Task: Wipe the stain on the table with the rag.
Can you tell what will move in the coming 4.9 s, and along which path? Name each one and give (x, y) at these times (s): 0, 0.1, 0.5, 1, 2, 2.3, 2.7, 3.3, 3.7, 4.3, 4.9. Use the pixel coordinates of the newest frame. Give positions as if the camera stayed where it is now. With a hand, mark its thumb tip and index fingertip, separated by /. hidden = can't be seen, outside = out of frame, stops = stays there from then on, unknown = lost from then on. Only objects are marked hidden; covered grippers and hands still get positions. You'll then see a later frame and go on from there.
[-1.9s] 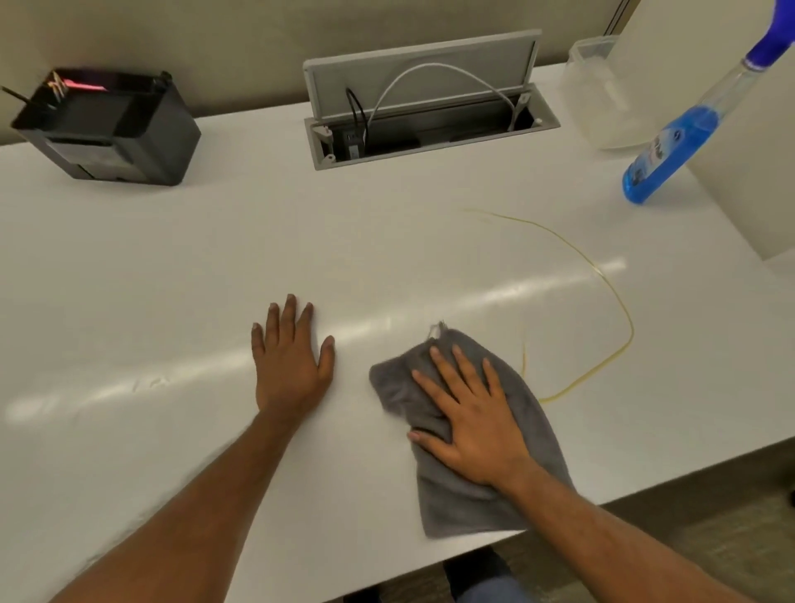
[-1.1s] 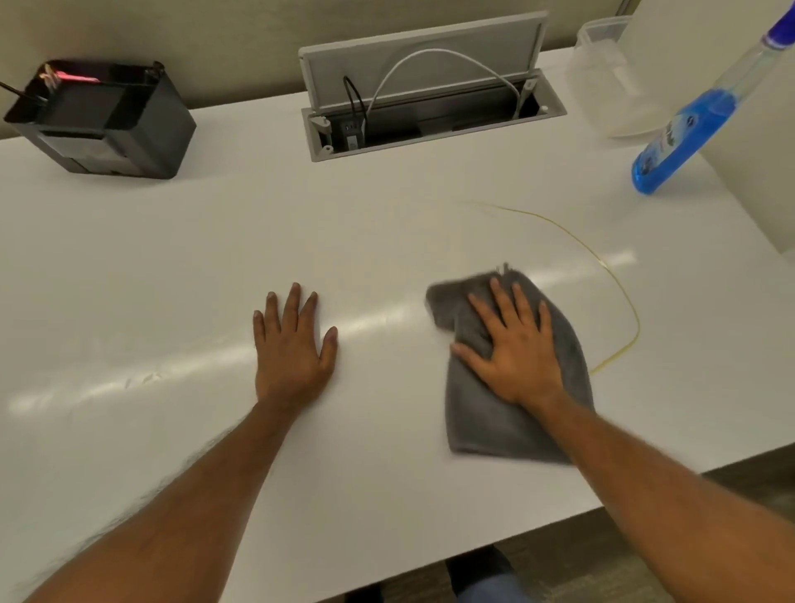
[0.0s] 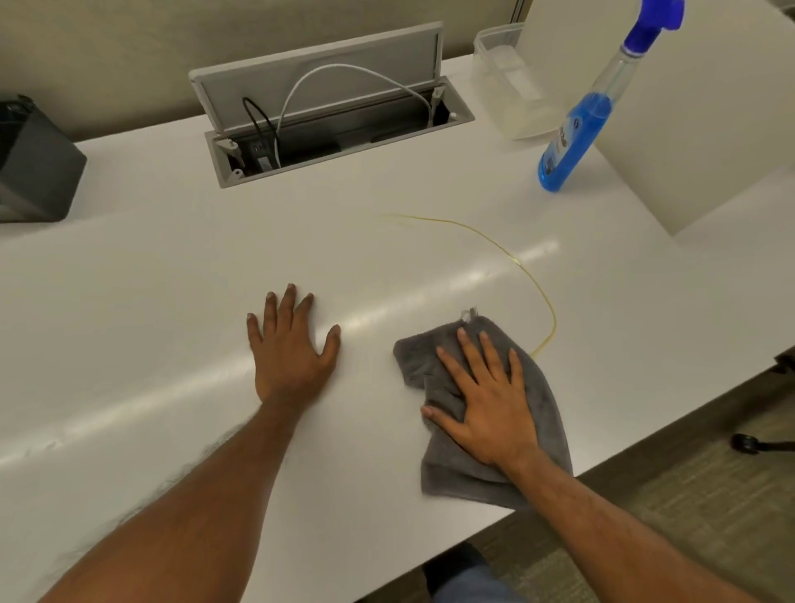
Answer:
gray rag: (484, 410) (486, 386) (501, 363) (499, 309) (519, 313) (448, 256) (473, 258) (465, 295) (404, 215) (410, 276) (347, 359)
left hand: (332, 328)/(307, 300) (332, 328)/(306, 299) (331, 330)/(306, 300) (342, 322)/(314, 291) (343, 302)/(324, 270) (339, 302)/(323, 271) (337, 300)/(324, 270) (331, 298)/(317, 266) (331, 301)/(319, 268) (328, 291)/(307, 263) (140, 382)/(141, 369)
right hand: (429, 405)/(445, 346) (430, 368)/(448, 314) (452, 352)/(469, 301) (452, 286)/(477, 246) (473, 293)/(488, 252) (402, 249)/(415, 209) (427, 236)/(443, 199) (420, 287)/(424, 244) (357, 210)/(374, 172) (361, 257)/(381, 217) (292, 358)/(296, 306)

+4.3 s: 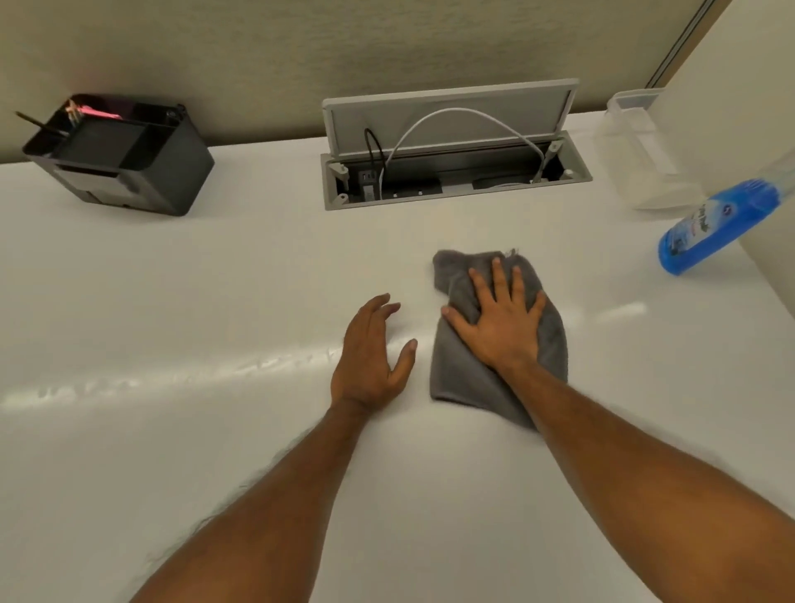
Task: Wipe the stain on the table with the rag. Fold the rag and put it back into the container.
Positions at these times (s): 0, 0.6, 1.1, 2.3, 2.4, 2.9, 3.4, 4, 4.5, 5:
gray rag: (497, 338) (436, 406) (292, 351) (318, 488) (318, 486) (294, 454) (372, 403) (453, 396) (544, 380) (545, 371)
left hand: (413, 340)/(396, 306) (218, 394)/(220, 379) (109, 444)/(112, 416) outside/(192, 530) outside/(192, 553) (105, 516)/(104, 517) (278, 429)/(270, 444) (533, 588)/(572, 469) (585, 382)/(565, 352) (553, 308)/(545, 312)
right hand: (449, 308)/(477, 269) (362, 401)/(375, 346) (193, 365)/(222, 310) outside/(301, 529) outside/(317, 570) (412, 516)/(400, 519) (408, 414)/(404, 416) (507, 479)/(521, 417) (727, 337)/(724, 308) (644, 344)/(642, 334)

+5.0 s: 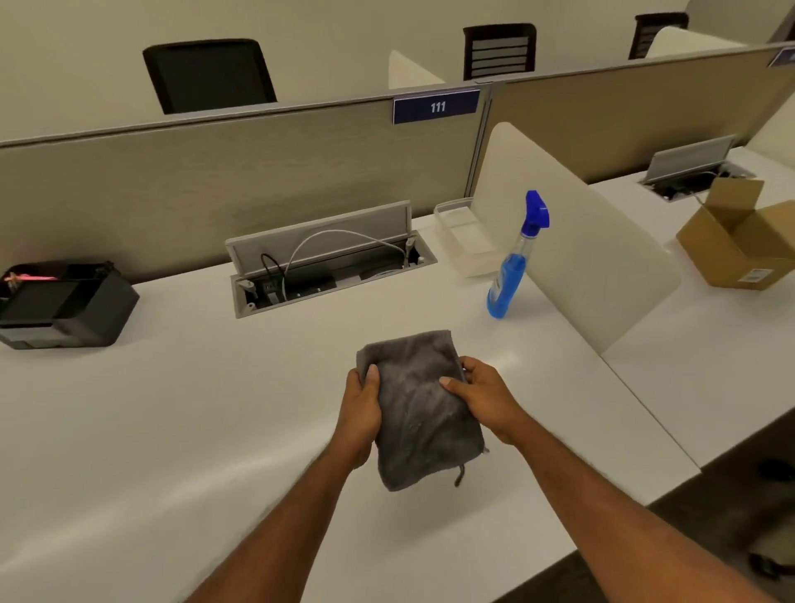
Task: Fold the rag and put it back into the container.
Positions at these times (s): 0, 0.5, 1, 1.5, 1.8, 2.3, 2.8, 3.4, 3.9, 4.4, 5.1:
gray rag: (420, 408) (447, 372) (446, 369) (447, 375) (447, 375) (447, 375) (447, 375) (447, 375) (447, 375) (443, 377) (455, 348)
blue spray bottle: (513, 265) (513, 265) (513, 265) (513, 265) (514, 266) (533, 225) (483, 183) (471, 190) stops
left hand: (375, 361)/(380, 364) (429, 362)/(397, 335) (449, 366)/(425, 340) (456, 341)/(447, 326) (461, 326)/(455, 316) (456, 312)/(452, 305) (456, 304)/(454, 297) (450, 314)/(449, 314) (439, 314)/(436, 311) (435, 328)/(397, 314) (457, 312)/(465, 281)
right hand: (439, 372)/(442, 365) (464, 331)/(468, 327) (486, 332)/(492, 331) (497, 268)/(533, 251) (505, 248)/(521, 237) (522, 191)/(529, 194) (474, 158)/(477, 156) (465, 163)/(467, 160) (465, 171)/(475, 159) (476, 301)/(485, 294) (472, 309)/(463, 270)

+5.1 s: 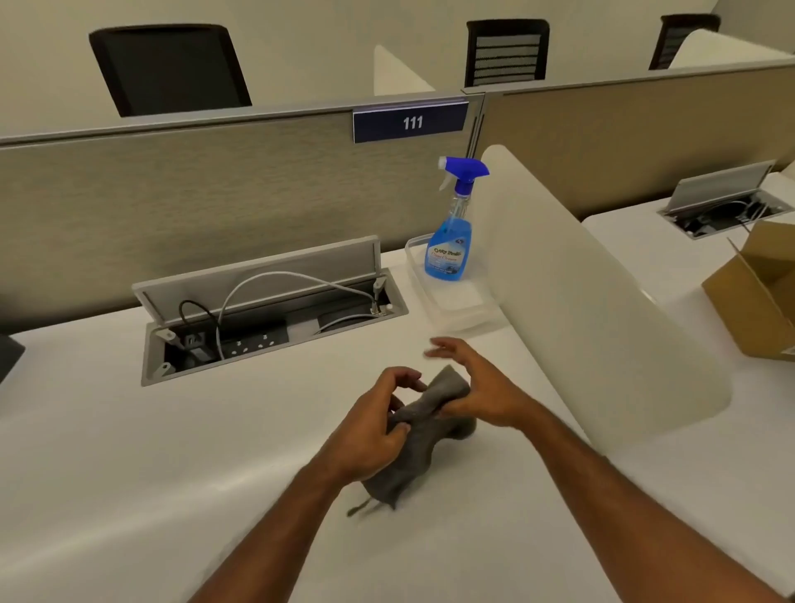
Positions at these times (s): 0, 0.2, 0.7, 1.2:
gray rag: (419, 435) (435, 386) (454, 308) (459, 284)
left hand: (409, 421)/(423, 378) (416, 393)/(413, 343) (409, 278)/(408, 282) (444, 270)/(434, 255)
right hand: (433, 413)/(427, 349) (441, 364)/(439, 347) (492, 259)/(499, 260) (484, 263)/(490, 246)

